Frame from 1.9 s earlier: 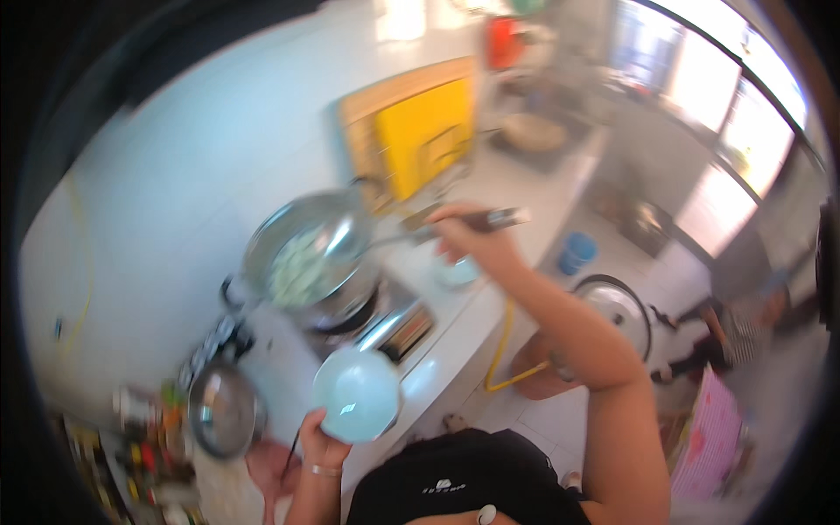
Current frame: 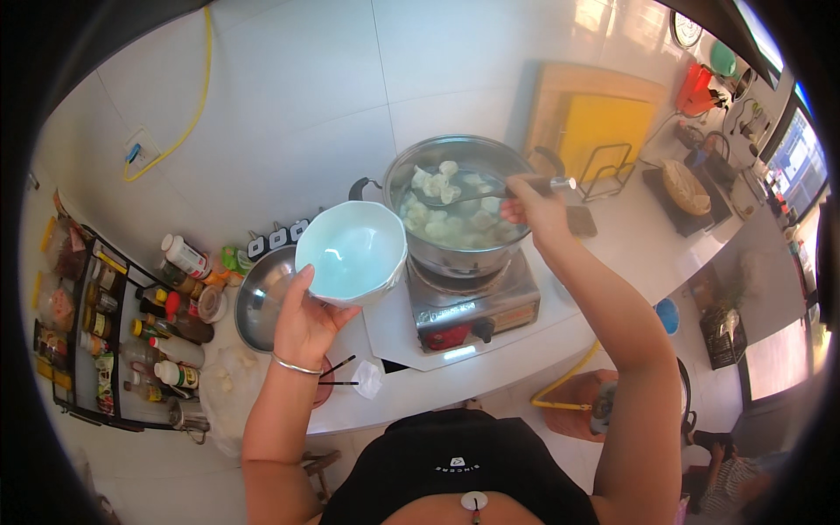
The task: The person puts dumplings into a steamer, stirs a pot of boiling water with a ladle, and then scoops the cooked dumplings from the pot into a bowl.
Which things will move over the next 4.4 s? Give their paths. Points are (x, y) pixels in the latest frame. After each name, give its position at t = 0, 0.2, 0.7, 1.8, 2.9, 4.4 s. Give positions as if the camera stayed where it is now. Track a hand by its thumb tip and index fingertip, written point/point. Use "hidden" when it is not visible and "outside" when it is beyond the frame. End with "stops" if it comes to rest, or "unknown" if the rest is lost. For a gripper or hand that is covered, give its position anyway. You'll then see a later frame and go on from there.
light blue faceted bowl: (350, 252) (357, 242) (358, 246) (354, 259) (378, 234) (380, 232)
steel ladle with dark handle: (496, 193) (501, 196) (498, 188) (498, 216) (549, 192) (532, 225)
serving of boiled dumplings: hidden hidden hidden (425, 217) (472, 193) (387, 242)
left hand: (307, 267)/(326, 256) (315, 253)/(331, 248) (319, 254)/(333, 253) (315, 269)/(326, 269) (342, 236)/(350, 240) (340, 241)/(351, 241)
right hand: (513, 180)/(512, 182) (520, 185)/(518, 186) (497, 186)/(498, 189) (518, 203)/(515, 206) (578, 174)/(574, 177) (554, 244)/(547, 232)

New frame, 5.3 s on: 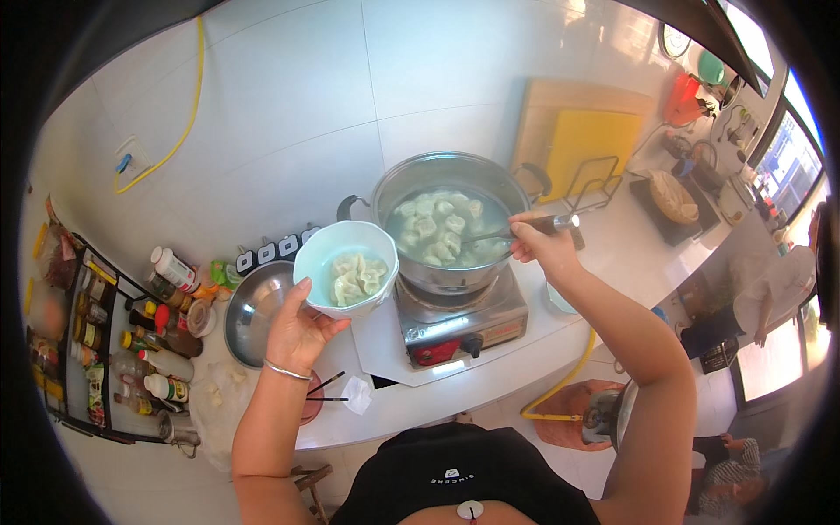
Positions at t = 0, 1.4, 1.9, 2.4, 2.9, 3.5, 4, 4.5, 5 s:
light blue faceted bowl: (345, 268) (361, 266) (378, 267) (368, 270) (348, 287) (343, 281) (349, 276) (368, 268) (379, 265)
steel ladle with dark handle: (505, 235) (538, 199) (499, 254) (505, 229) (498, 232) (489, 236) (500, 228) (538, 196) (516, 217)
serving of boiled dumplings: (356, 278) (369, 275) (383, 264) (370, 281) (349, 293) (346, 287) (351, 283) (370, 272) (381, 260)
left hand: (306, 278)/(320, 275) (323, 274)/(335, 275) (335, 273)/(349, 274) (323, 285)/(341, 279) (307, 299)/(327, 289) (304, 294)/(323, 284) (308, 287)/(323, 280) (325, 278)/(339, 278) (336, 268)/(350, 270)
right hand: (516, 224)/(514, 223) (589, 175)/(577, 179) (549, 255)/(537, 237) (543, 296)/(530, 271) (518, 248)/(513, 236) (513, 229)/(506, 227) (534, 214)/(527, 215) (583, 169)/(574, 173) (573, 193)/(556, 192)

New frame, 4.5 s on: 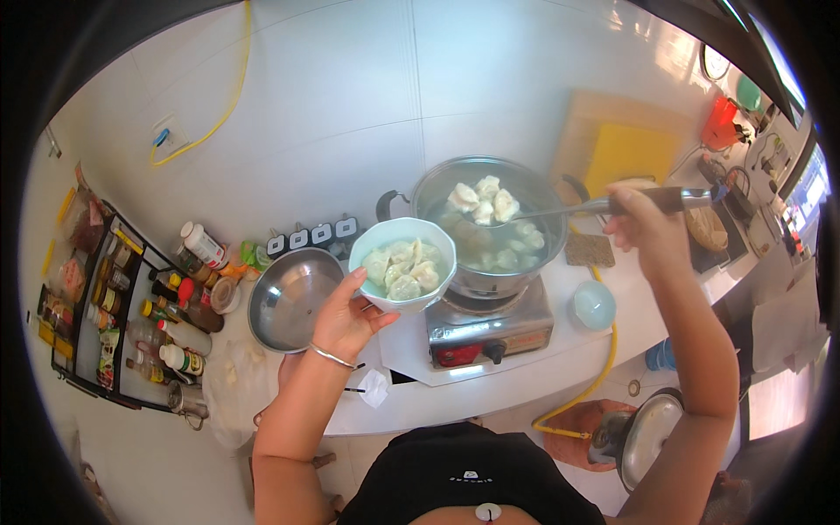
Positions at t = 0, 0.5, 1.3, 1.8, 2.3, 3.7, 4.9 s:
light blue faceted bowl: (403, 264) (414, 262) (401, 269) (381, 282) (379, 281) (405, 270) (417, 275)
steel ladle with dark handle: (577, 209) (557, 228) (544, 239) (523, 229) (516, 242) (579, 216) (514, 299)
serving of boiled dumplings: (404, 268) (416, 258) (403, 273) (382, 285) (380, 285) (406, 271) (418, 274)
left hand: (359, 270)/(372, 270) (371, 261)/(384, 264) (359, 280)/(374, 274) (340, 291)/(358, 284) (338, 291)/(356, 284) (362, 277)/(375, 276) (373, 286)/(389, 280)
right hand: (623, 186)/(614, 190) (614, 210)/(598, 207) (560, 261)/(554, 247) (533, 238)/(533, 226) (535, 233)/(533, 232) (641, 198)/(624, 197) (551, 375)/(536, 360)

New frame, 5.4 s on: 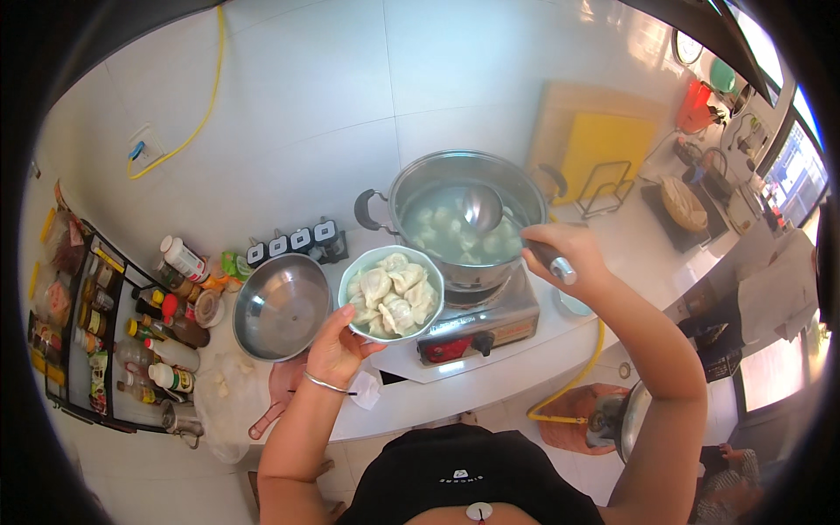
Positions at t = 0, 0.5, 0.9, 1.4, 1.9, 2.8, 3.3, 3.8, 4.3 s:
light blue faceted bowl: (391, 293) (398, 286) (397, 278) (396, 279) (395, 282) (424, 346) (562, 456) (666, 515) outside
steel ladle with dark handle: (522, 238) (540, 213) (553, 202) (532, 257) (545, 224) (586, 254) stops
serving of boiled dumplings: (392, 295) (398, 286) (397, 278) (397, 281) (395, 282) (422, 346) (561, 455) (666, 515) outside
left hand: (350, 307)/(365, 295) (355, 296)/(371, 292) (353, 285)/(370, 283) (351, 283)/(367, 282) (352, 289)/(368, 281) (382, 341)/(402, 331) (543, 446)/(550, 430) (672, 503)/(667, 500) (695, 517)/(687, 519)
right hand: (531, 252)/(531, 236) (564, 206)/(561, 203) (618, 188)/(603, 182) (587, 300)/(577, 267) (571, 241)/(563, 225) (530, 278)/(506, 257) (599, 472)/(583, 455) outside/(666, 521) outside

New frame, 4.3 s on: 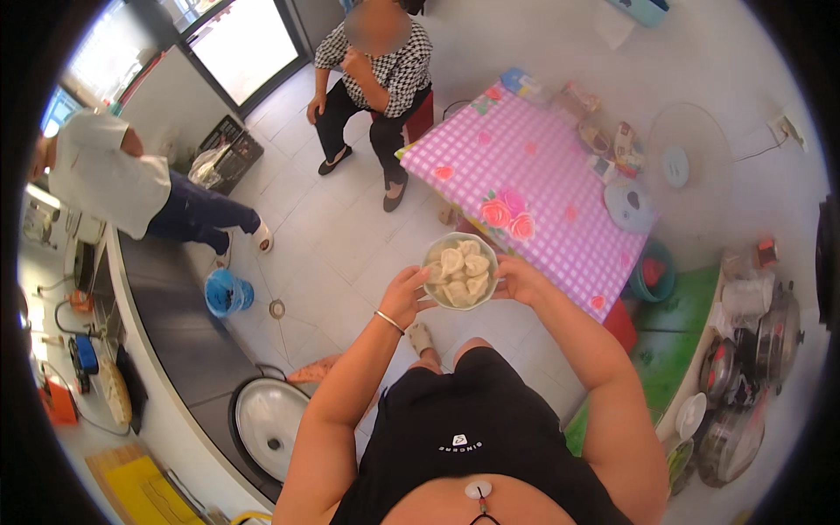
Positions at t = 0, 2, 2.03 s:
left hand: (425, 269)/(431, 269) (374, 483)/(382, 472) (369, 495)/(375, 484)
right hand: (494, 271)/(480, 258) (359, 461)/(379, 456) (355, 474)/(374, 470)

